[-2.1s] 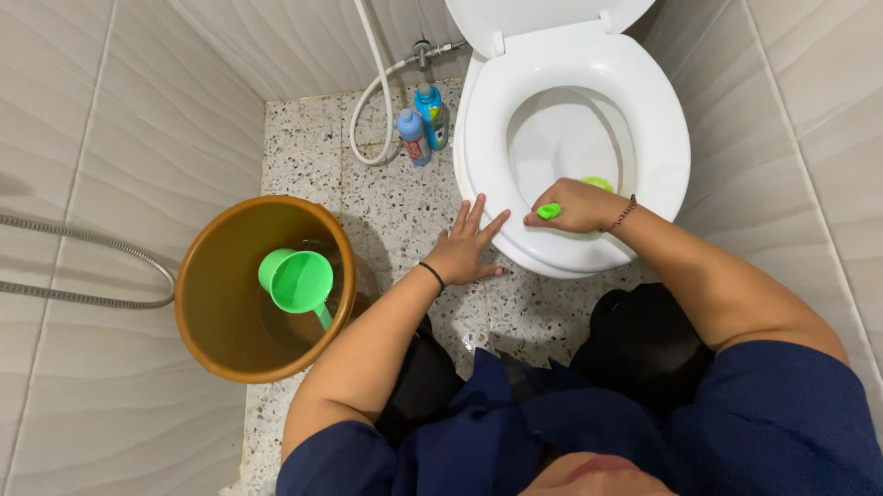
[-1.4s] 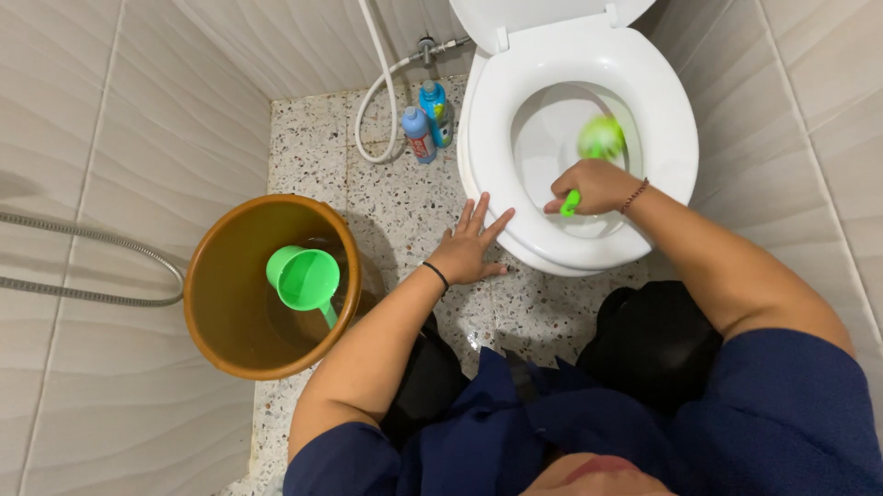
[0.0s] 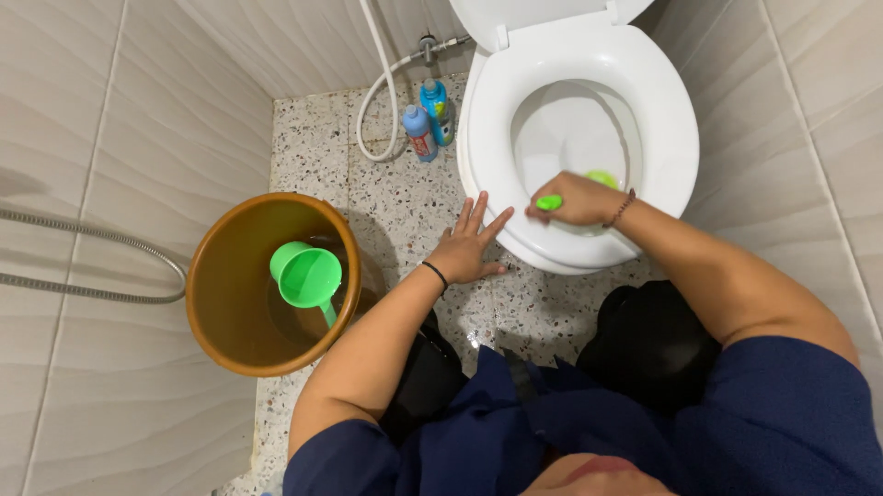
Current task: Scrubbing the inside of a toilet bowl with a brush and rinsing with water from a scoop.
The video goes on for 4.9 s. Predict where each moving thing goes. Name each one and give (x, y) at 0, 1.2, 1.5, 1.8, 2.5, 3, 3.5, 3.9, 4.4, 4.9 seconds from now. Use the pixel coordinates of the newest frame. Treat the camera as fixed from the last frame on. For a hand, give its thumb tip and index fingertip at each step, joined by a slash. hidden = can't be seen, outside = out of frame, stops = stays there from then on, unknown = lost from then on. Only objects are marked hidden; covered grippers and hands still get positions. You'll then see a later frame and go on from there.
green toilet brush: (577, 193) (583, 169) (586, 171) (577, 200) (586, 165) (584, 185) (572, 212) (580, 203) (575, 206) (582, 194)
right hand: (528, 215)/(545, 225) (536, 213)/(564, 213) (538, 198)/(566, 206) (522, 220)/(553, 228) (543, 190)/(569, 197) (539, 211)/(556, 217) (523, 235)/(552, 241) (530, 226)/(558, 232) (525, 226)/(547, 236) (541, 210)/(549, 217)

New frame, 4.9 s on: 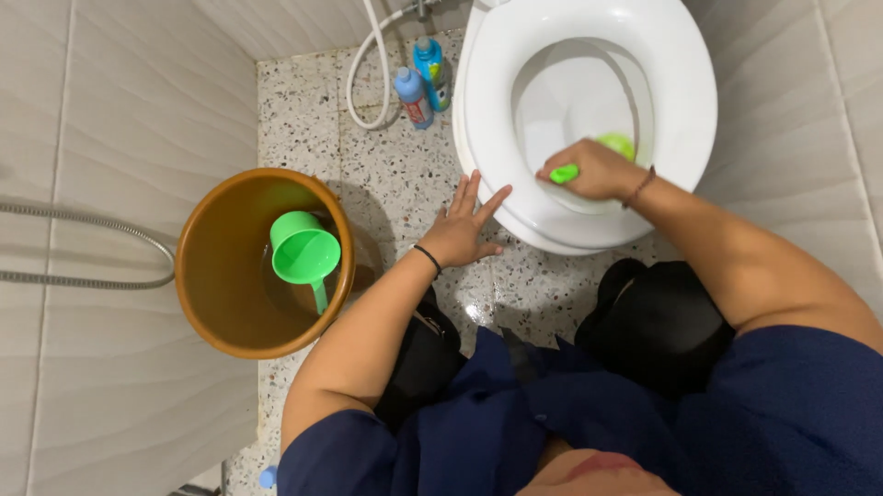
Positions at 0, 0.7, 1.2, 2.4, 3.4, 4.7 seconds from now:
green toilet brush: (590, 161) (582, 165) (584, 173) (579, 167) (573, 155) (591, 101)
right hand: (546, 179)/(554, 186) (537, 180)/(546, 189) (558, 155)/(571, 178) (547, 173)/(574, 183) (553, 149)/(567, 165) (648, 83)/(608, 87)

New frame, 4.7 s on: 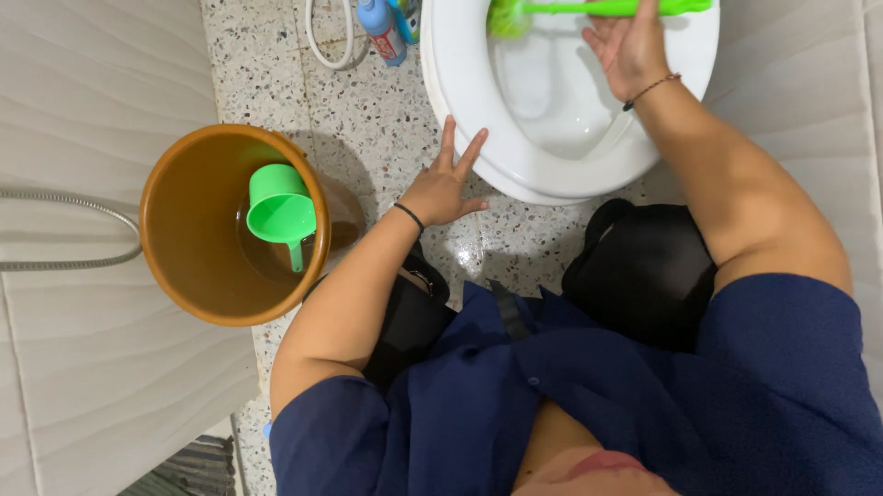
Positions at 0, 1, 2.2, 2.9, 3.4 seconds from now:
green toilet brush: (586, 10) (574, 83) (593, 62) (541, 88) (544, 81)
right hand: outside (557, 50)/(584, 79) (550, 47)/(577, 81) (531, 104)/(544, 100) (536, 79)/(547, 79)

